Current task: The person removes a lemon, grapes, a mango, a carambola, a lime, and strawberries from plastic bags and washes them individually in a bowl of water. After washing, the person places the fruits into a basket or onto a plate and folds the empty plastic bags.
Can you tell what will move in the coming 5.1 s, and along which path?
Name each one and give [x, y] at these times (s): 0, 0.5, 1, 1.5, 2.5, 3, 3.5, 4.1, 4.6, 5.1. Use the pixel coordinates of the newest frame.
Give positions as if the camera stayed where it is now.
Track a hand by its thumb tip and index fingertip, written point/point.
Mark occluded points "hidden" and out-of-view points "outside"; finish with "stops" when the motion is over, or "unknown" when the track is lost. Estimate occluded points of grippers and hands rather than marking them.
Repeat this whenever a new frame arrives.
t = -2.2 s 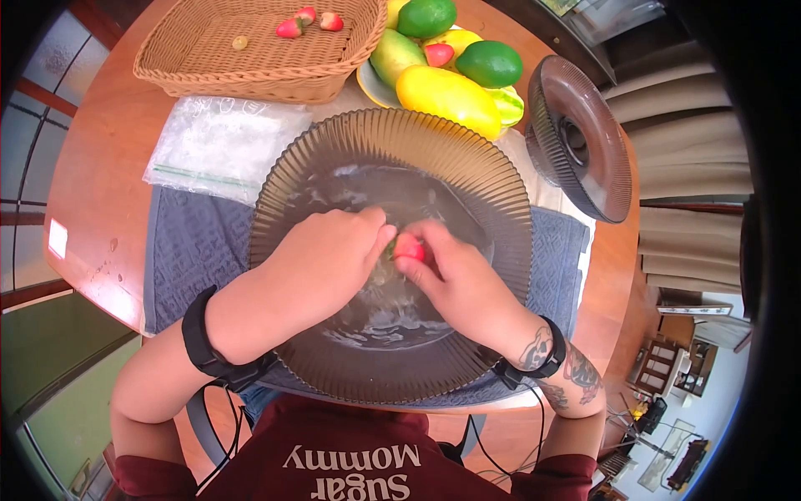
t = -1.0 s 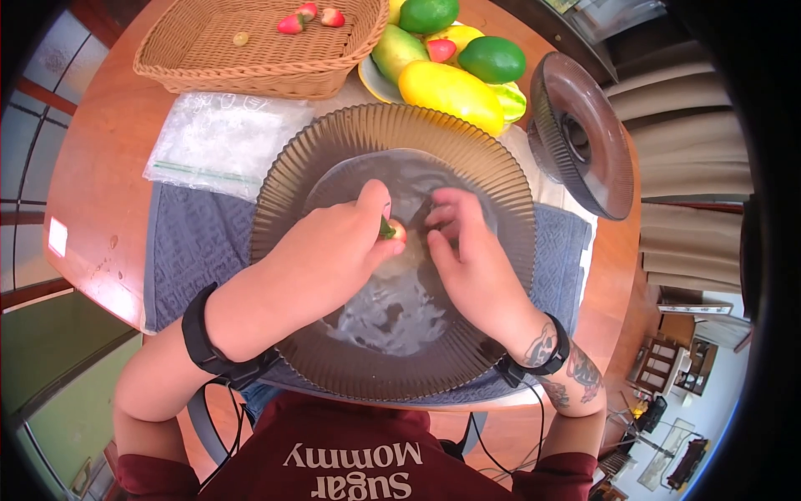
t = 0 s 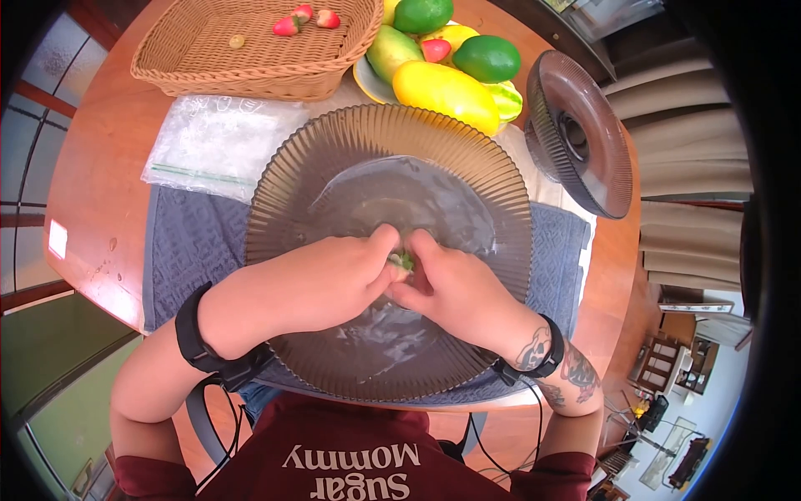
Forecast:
red strawberry with green cap: [402, 264] [405, 246] [402, 246] [395, 253] [415, 249] [397, 240] [390, 251] [409, 229] [393, 287] [393, 266]
left hand: [388, 274]/[382, 256] [405, 243]/[381, 233] [398, 244]/[385, 235] [402, 266]/[383, 247] [404, 292]/[389, 269] [410, 244]/[388, 226] [382, 272]/[391, 238] [396, 236]/[396, 217] [392, 299]/[408, 270] [393, 251]/[366, 241]
right hand: [394, 287]/[416, 260] [399, 266]/[415, 234] [399, 266]/[406, 233] [394, 288]/[414, 267] [414, 272]/[432, 242] [405, 268]/[416, 239] [412, 259]/[409, 272] [418, 245]/[412, 213] [441, 243]/[437, 218] [397, 287]/[406, 255]

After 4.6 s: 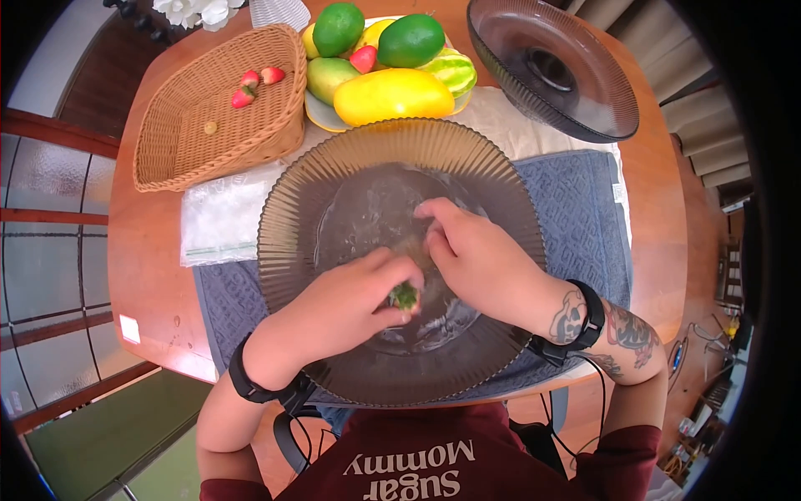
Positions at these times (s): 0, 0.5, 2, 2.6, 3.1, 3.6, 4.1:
red strawberry with green cap: [403, 296] [399, 275] [392, 256] [403, 260] [411, 257] [376, 218] [317, 222]
left hand: [406, 307]/[412, 276] [394, 262]/[370, 260] [400, 268]/[380, 251] [387, 276]/[384, 239] [393, 281]/[380, 260] [388, 230]/[375, 203] [327, 245]/[313, 198]
right hand: [439, 239]/[431, 215] [408, 294]/[409, 261] [417, 276]/[424, 264] [412, 278]/[411, 247] [415, 277]/[433, 249] [406, 243]/[400, 217] [538, 213]/[521, 195]

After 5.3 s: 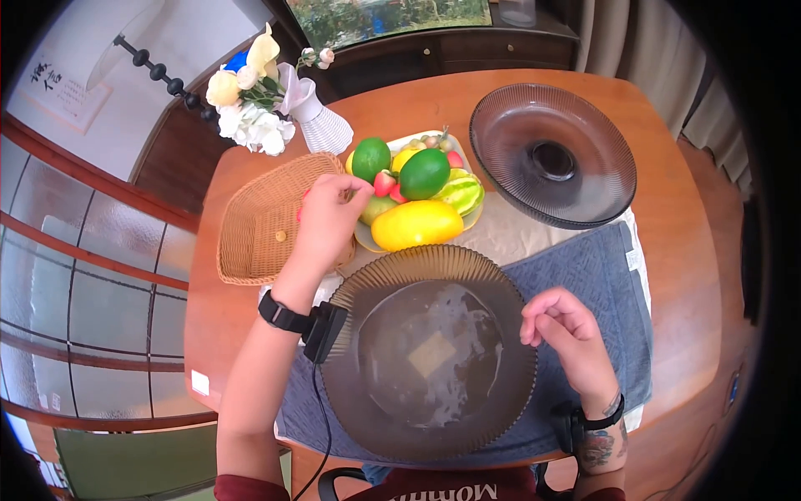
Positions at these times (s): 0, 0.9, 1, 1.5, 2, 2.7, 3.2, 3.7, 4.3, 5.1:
yellow-green grape: [280, 234] [286, 213] [287, 210] [415, 399] [414, 387] [413, 371] [415, 368] [432, 346] [431, 348] [421, 369]
left hand: [368, 191]/[364, 187] [291, 231]/[282, 223] [289, 211]/[277, 205] [418, 408]/[420, 396] [416, 385]/[407, 373] [417, 380]/[413, 366] [410, 377]/[410, 363] [405, 359]/[407, 349] [410, 369]/[410, 362] [422, 374]/[415, 364]
right hand: [537, 318]/[526, 315] [535, 317]/[522, 313] [535, 318]/[522, 314] [521, 320]/[510, 311] [450, 404]/[451, 378] [438, 383]/[443, 372] [431, 382]/[433, 365] [444, 361]/[445, 342] [437, 366]/[431, 345] [441, 377]/[429, 357]

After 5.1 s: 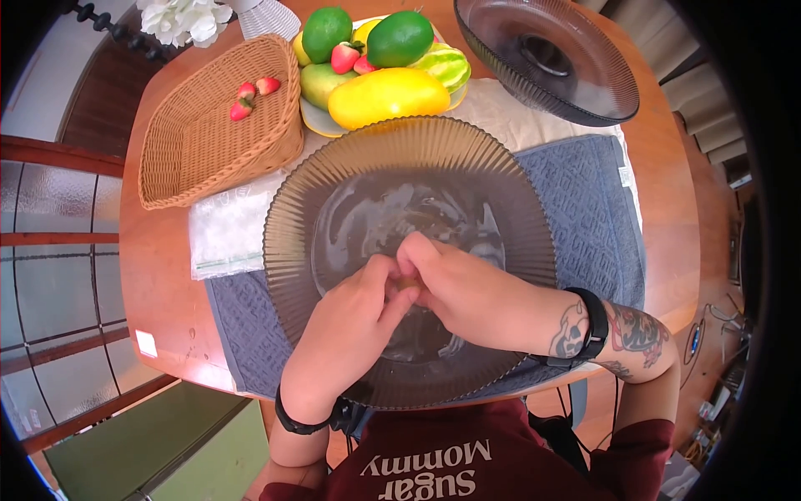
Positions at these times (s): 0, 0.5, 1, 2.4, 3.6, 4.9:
yellow-green grape: [409, 284] [401, 276] hidden [409, 286] [424, 284] [394, 249]
left hand: [408, 291]/[396, 280] [398, 283]/[393, 271] [400, 298]/[383, 291] [399, 285]/[390, 272] [409, 295]/[400, 282] [385, 266]/[382, 265]
right hand: [433, 294]/[417, 267] [429, 290]/[420, 266] [414, 310]/[419, 287] [419, 293]/[415, 270] [424, 302]/[447, 284] [403, 273]/[385, 236]

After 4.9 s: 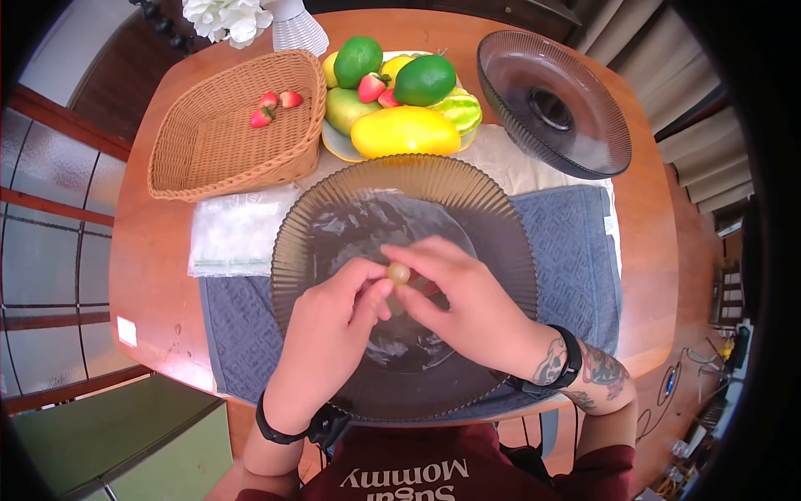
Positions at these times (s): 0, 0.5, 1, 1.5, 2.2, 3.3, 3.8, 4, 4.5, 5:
yellow-green grape: [398, 272] [478, 244] [465, 330] [426, 183] [385, 55] [388, 77] stops
red strawberry with green cap: [260, 118] [260, 118] [260, 118] [260, 118] [260, 118] [260, 115] [316, 214] [373, 305] [405, 316] [394, 304]
left hand: [388, 286]/[383, 286] [257, 245]/[353, 229] [369, 306]/[376, 285] [373, 322]/[381, 330] [382, 327]/[376, 331] [264, 122]/[252, 114] [325, 237]/[306, 204] [372, 321]/[364, 296] [388, 324]/[379, 311] [393, 320]/[387, 295]
right hand: [403, 294]/[391, 259] [476, 264]/[477, 231] [479, 343]/[475, 318] [442, 200]/[447, 184] [394, 66]/[391, 57] [468, 290]/[446, 295] [463, 281]/[446, 250] [449, 281]/[447, 227] [413, 330]/[433, 324] [419, 341]/[414, 315]

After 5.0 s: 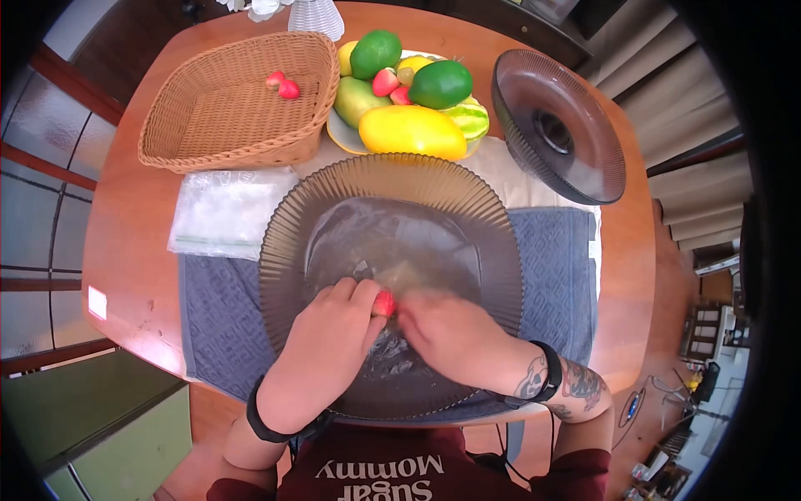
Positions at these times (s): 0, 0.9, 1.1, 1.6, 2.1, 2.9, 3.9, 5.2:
red strawberry with green cap: [383, 303] [396, 323] [389, 306] [393, 322] [407, 309] [384, 317] [399, 287] [412, 261]
left hand: [380, 319]/[377, 293] [386, 319]/[370, 318] [374, 312]/[360, 313] [377, 304]/[366, 306] [396, 335]/[384, 312] [385, 326]/[364, 308] [396, 237]/[387, 261] [397, 254]/[392, 274]
right hand: [402, 342]/[399, 316] [391, 336]/[412, 323] [413, 327]/[419, 318] [393, 348]/[391, 310] [419, 316]/[409, 259] [410, 302]/[405, 261] [387, 261]/[384, 262] [411, 239]/[393, 240]

